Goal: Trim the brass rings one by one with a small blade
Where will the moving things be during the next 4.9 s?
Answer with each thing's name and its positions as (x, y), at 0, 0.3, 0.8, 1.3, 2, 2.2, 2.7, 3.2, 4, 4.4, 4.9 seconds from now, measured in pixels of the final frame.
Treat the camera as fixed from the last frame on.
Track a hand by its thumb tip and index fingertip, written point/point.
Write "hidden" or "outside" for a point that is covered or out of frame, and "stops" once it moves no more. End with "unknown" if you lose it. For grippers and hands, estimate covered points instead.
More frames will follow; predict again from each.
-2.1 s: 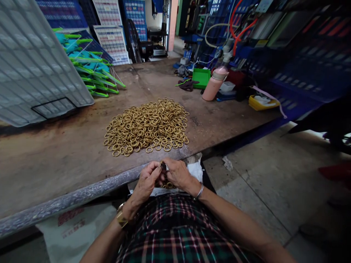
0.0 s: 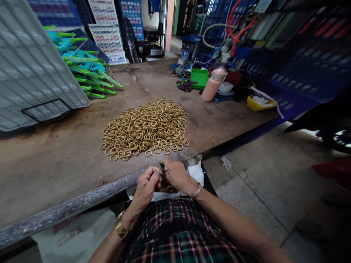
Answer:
small trimming blade: (163, 167) (168, 162) (167, 164) (164, 171) (160, 171) (158, 162) (149, 155) (158, 157) (164, 161) (158, 167) (157, 169)
brass ring: (160, 169) (159, 166) (159, 169) (159, 169) (156, 172) (155, 176) hidden hidden hidden hidden hidden
brass ring: hidden hidden hidden hidden hidden hidden hidden (148, 157) (155, 164) (153, 165) (152, 167)
left hand: (161, 170)/(161, 176) (159, 170)/(161, 173) (158, 171)/(161, 177) (159, 171)/(161, 176) (158, 174)/(159, 181) (154, 177)/(160, 182) (136, 169)/(136, 176) (147, 158)/(148, 162) (154, 167)/(154, 169) (155, 167)/(155, 171) (154, 170)/(155, 176)
right hand: (167, 169)/(163, 166) (162, 161)/(158, 164) (158, 164)/(160, 170) (166, 173)/(161, 172) (165, 171)/(161, 168) (162, 163)/(157, 159) (150, 157)/(151, 152) (152, 157)/(151, 157) (159, 162)/(157, 163) (161, 170)/(155, 168) (159, 168)/(156, 166)

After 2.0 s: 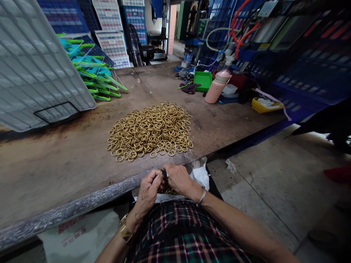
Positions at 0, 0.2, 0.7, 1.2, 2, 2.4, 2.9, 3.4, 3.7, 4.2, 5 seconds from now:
small trimming blade: (165, 173) (163, 164) (154, 157) (163, 158) (169, 162) (163, 169) (162, 171) (158, 150) (158, 149) (158, 159) (162, 153)
brass ring: hidden hidden hidden (153, 159) (160, 165) (159, 167) (158, 168) (145, 185) (143, 182) hidden hidden
left hand: (164, 176)/(164, 183) (160, 179)/(165, 184) (142, 170)/(142, 177) (152, 160)/(153, 163) (160, 168)/(159, 170) (161, 168)/(160, 172) (160, 172)/(160, 177) (147, 169)/(148, 173) (145, 170)/(145, 171) (150, 157)/(151, 161) (151, 160)/(154, 161)
right hand: (170, 172)/(166, 170) (167, 165)/(162, 161) (154, 158)/(156, 153) (157, 158)/(157, 159) (164, 163)/(162, 165) (166, 171)/(160, 169) (164, 170)/(161, 167) (161, 152)/(160, 148) (160, 150)/(158, 149) (157, 160)/(153, 159) (154, 155)/(156, 161)

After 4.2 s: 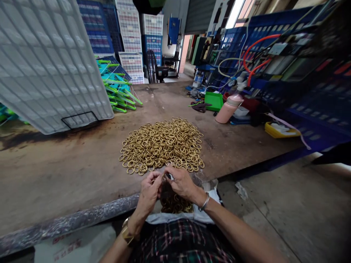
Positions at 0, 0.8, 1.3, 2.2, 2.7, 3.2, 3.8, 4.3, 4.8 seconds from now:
small trimming blade: (169, 176) (174, 171) (174, 175) (170, 175) (173, 176) (174, 177) (169, 181) (176, 168) (170, 164)
left hand: (163, 174)/(162, 178) (163, 177)/(165, 178) (164, 178)/(165, 181) (166, 181)/(165, 186) (165, 182)/(166, 185) (165, 181)/(165, 185) (165, 181)/(165, 185) (158, 176)/(159, 183) (156, 176)/(155, 179)
right hand: (168, 178)/(164, 176) (166, 171)/(167, 179) (169, 174)/(165, 175) (174, 178)/(169, 175) (165, 174)/(165, 181) (170, 176)/(167, 180) (171, 183)/(166, 180) (176, 169)/(174, 166) (171, 165)/(170, 162)

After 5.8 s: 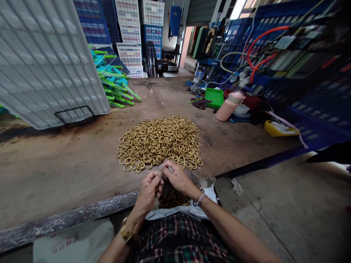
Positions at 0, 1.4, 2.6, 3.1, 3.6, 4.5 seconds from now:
small trimming blade: (170, 169) (155, 174) (165, 170) (168, 167) (169, 166) (163, 177)
brass ring: (161, 174) (153, 180) hidden hidden hidden hidden
left hand: (162, 174)/(161, 178) (151, 180)/(152, 187) (157, 171)/(155, 173) unknown
right hand: (164, 168)/(163, 173) (159, 175)/(154, 169) (158, 175)/(158, 173) (158, 169)/(160, 170) (159, 168)/(162, 171) (164, 178)/(159, 178)

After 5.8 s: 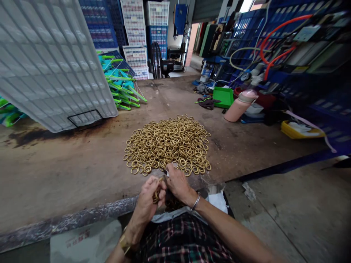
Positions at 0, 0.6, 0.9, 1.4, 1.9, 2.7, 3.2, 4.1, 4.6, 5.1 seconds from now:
small trimming blade: (166, 173) (168, 176) (169, 178) (170, 177) (167, 182) (164, 176) (153, 167) (173, 174) stops
handful of brass rings: (156, 197) (152, 191) hidden hidden hidden hidden (141, 197) hidden hidden hidden
brass ring: hidden (162, 176) (162, 178) (162, 180) (162, 179) (163, 185) hidden hidden hidden hidden
left hand: (160, 180)/(160, 187) (156, 176)/(153, 177) (161, 176)/(161, 179) (163, 179)/(162, 182) (162, 179)/(161, 184) (160, 186)/(160, 192) (144, 182)/(146, 181) (164, 182)/(167, 179) (167, 180)/(167, 183) (166, 180)/(166, 185)
right hand: (169, 175)/(166, 171) (167, 177)/(163, 173) (166, 179)/(164, 177) (163, 176)/(164, 179) (168, 184)/(163, 182) (168, 179)/(164, 175) (158, 170)/(154, 164) (167, 180)/(166, 179) (168, 177)/(170, 181) (167, 174)/(169, 181)

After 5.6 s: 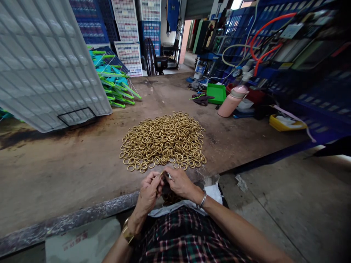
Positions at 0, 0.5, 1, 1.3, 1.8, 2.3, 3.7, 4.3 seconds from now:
small trimming blade: (168, 175) (167, 178) (152, 171) (153, 173) (159, 172) (166, 170) (174, 186) (174, 187)
brass ring: hidden hidden hidden hidden hidden (158, 174) (172, 185) (172, 187)
left hand: (161, 174)/(161, 178) (162, 177)/(162, 184) (144, 178)/(147, 183) (140, 178)/(140, 182) (139, 176)/(139, 181) unknown
right hand: (168, 177)/(164, 177) (170, 179)/(165, 177) (157, 174)/(152, 169) (159, 175)/(154, 170) (157, 174)/(156, 168) (162, 173)/(160, 173) (178, 189)/(171, 186) (177, 189)/(172, 186)

